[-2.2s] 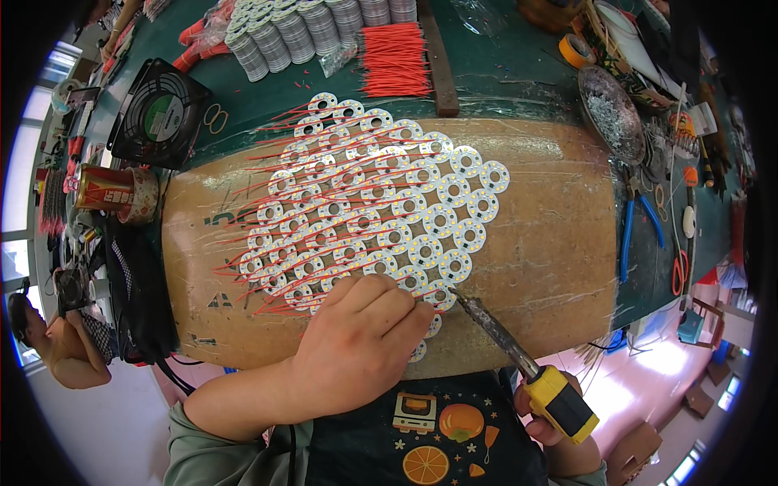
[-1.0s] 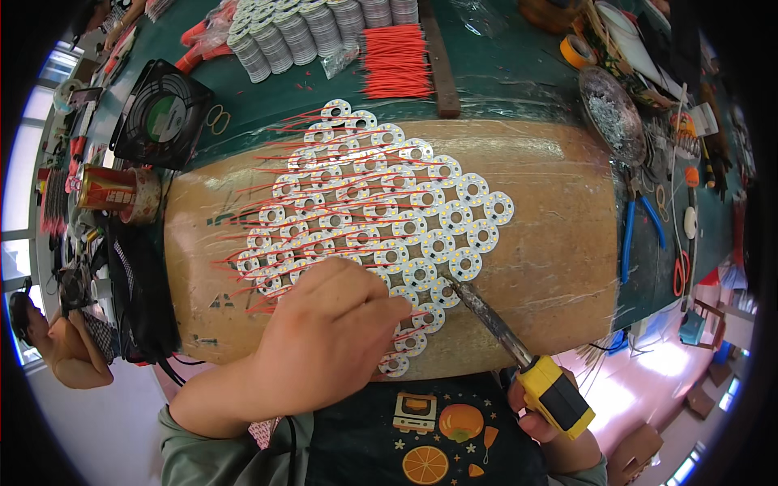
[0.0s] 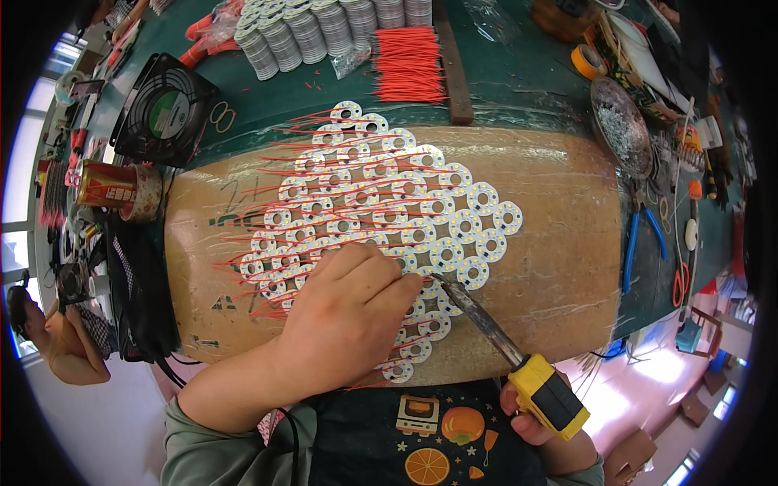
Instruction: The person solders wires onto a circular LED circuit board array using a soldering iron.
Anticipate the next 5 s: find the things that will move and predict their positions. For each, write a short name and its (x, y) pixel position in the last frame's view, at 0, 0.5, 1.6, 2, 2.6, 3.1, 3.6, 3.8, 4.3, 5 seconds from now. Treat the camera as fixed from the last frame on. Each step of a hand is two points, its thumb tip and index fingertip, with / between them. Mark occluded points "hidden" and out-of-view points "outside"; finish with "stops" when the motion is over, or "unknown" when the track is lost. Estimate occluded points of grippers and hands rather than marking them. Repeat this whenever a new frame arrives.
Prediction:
right hand: (496, 428)/(506, 396) (497, 420)/(510, 397) (498, 420)/(508, 402) (499, 419)/(509, 404) (503, 425)/(512, 407) (505, 429)/(504, 398) (505, 427)/(502, 395) (503, 427)/(504, 403) (506, 429)/(511, 413) (509, 425)/(516, 409)

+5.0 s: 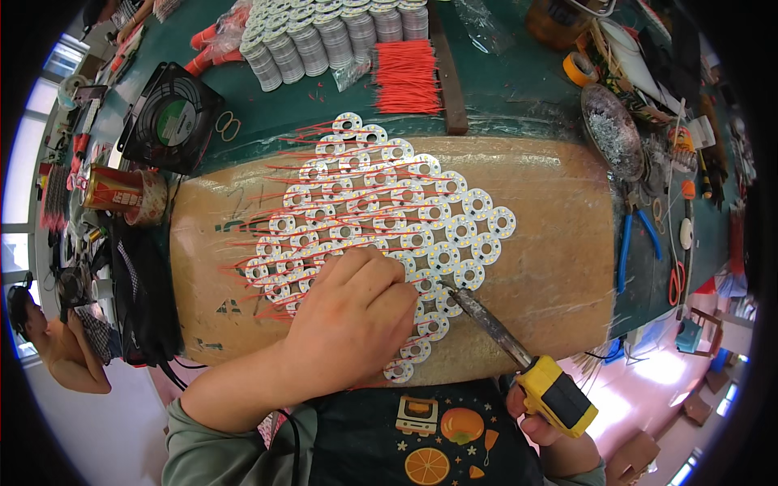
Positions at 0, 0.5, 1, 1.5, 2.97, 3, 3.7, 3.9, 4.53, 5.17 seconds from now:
yellow soldering gun: (540, 375) (589, 302) (578, 302) (573, 302) (569, 304) (569, 304) (559, 355) (536, 382) (533, 388) (530, 386)
small bunch of red wires: hidden (400, 100) (400, 100) (402, 95) hidden hidden (431, 297) (437, 316) (445, 312) (446, 308)
left hand: (400, 306)/(409, 296) (390, 138)/(394, 123) (390, 109)/(387, 107) (384, 104)/(389, 94) (367, 105)/(364, 103) (366, 105)/(364, 104) (400, 318)/(418, 288) (407, 334)/(427, 300) (412, 326)/(433, 302) (408, 326)/(435, 298)
right hand: (508, 424)/(515, 409) (569, 376)/(556, 310) (563, 379)/(546, 311) (556, 385)/(539, 314) (552, 387)/(543, 316) (551, 387)/(542, 317) (526, 417)/(522, 389) (506, 436)/(505, 396) (511, 428)/(517, 409) (510, 421)/(515, 410)

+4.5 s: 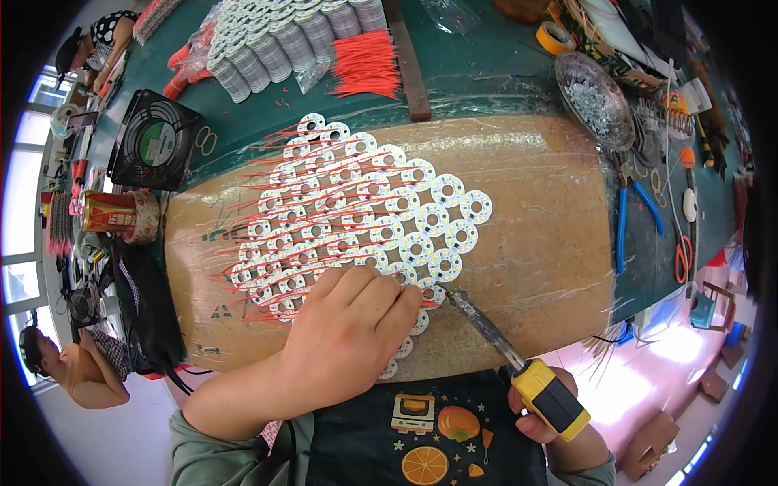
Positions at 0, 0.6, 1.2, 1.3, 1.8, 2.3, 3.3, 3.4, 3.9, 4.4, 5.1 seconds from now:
small bunch of red wires: (427, 304) (428, 300) (428, 299) (427, 299) (427, 298) (428, 300) (428, 305) (430, 314) stops

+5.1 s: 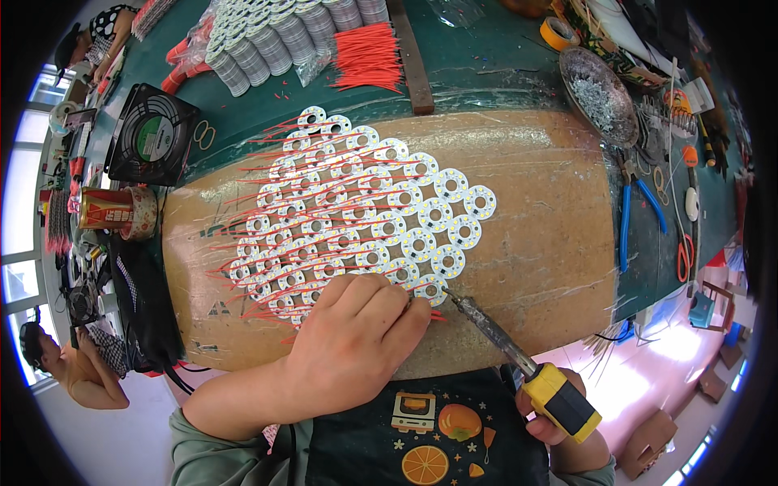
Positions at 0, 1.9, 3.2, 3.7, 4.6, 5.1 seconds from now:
yellow soldering gun: (545, 383) (732, 344) (544, 344) (541, 343) (546, 356) (541, 354)
small bunch of red wires: (434, 316) (416, 247) (420, 249) (422, 257) (424, 272) (424, 272)
left hand: (399, 333)/(421, 307) (394, 272)/(408, 247) (395, 276)/(405, 250) unknown
right hand: (517, 425)/(526, 403) (711, 392)/(704, 328) (509, 402)/(525, 395) (506, 401)/(522, 393) (513, 413)/(520, 384) (512, 411)/(517, 372)

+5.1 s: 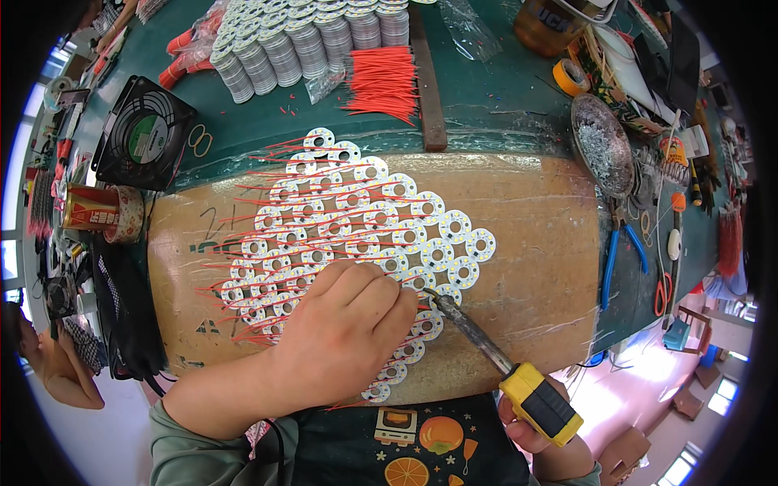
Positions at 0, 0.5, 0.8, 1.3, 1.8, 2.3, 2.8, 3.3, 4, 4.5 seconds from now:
yellow soldering gun: (523, 382) (520, 381) (534, 379) (533, 380) (526, 383) (525, 384) (533, 385) (538, 385) (533, 390) (530, 394)
left hand: (388, 324)/(409, 297) (388, 324)/(409, 298) (389, 322)/(410, 297) (400, 327)/(429, 304) (409, 326)/(433, 306) (408, 325)/(431, 302) (406, 324)/(431, 303) (411, 331)/(434, 304) (409, 334)/(435, 313) (414, 335)/(436, 316)
right hand: (494, 433)/(499, 397) (494, 430)/(501, 399) (498, 431)/(510, 418) (502, 426)/(514, 413) (507, 428)/(512, 411) (506, 424)/(513, 414) (502, 429)/(508, 403) (510, 427)/(518, 413) (504, 433)/(510, 399) (501, 437)/(508, 398)

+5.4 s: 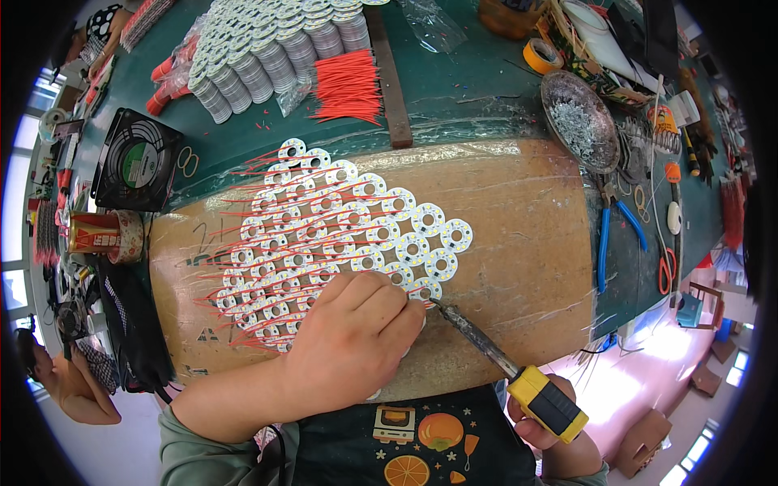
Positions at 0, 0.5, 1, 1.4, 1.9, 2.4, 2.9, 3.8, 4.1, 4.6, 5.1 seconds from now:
yellow soldering gun: (530, 384) (538, 380) (527, 374) (519, 361) (524, 360) (523, 360) (522, 360) (526, 371) stops
panel of white circular LED boards: (338, 265) (338, 265) (334, 282) stops
left hand: (398, 329)/(419, 310) (395, 327)/(419, 310) (382, 341)/(404, 329) (369, 292)/(393, 279) (369, 296)/(396, 282) unknown
right hand: (505, 428)/(517, 412) (509, 427)/(517, 409) (501, 426)/(504, 395) (492, 418)/(498, 386) (496, 413)/(505, 401) (497, 413)/(504, 398) (495, 414)/(503, 399) (500, 419)/(512, 411) (497, 421)/(507, 409) (497, 418)/(507, 406) (496, 419)/(509, 412)

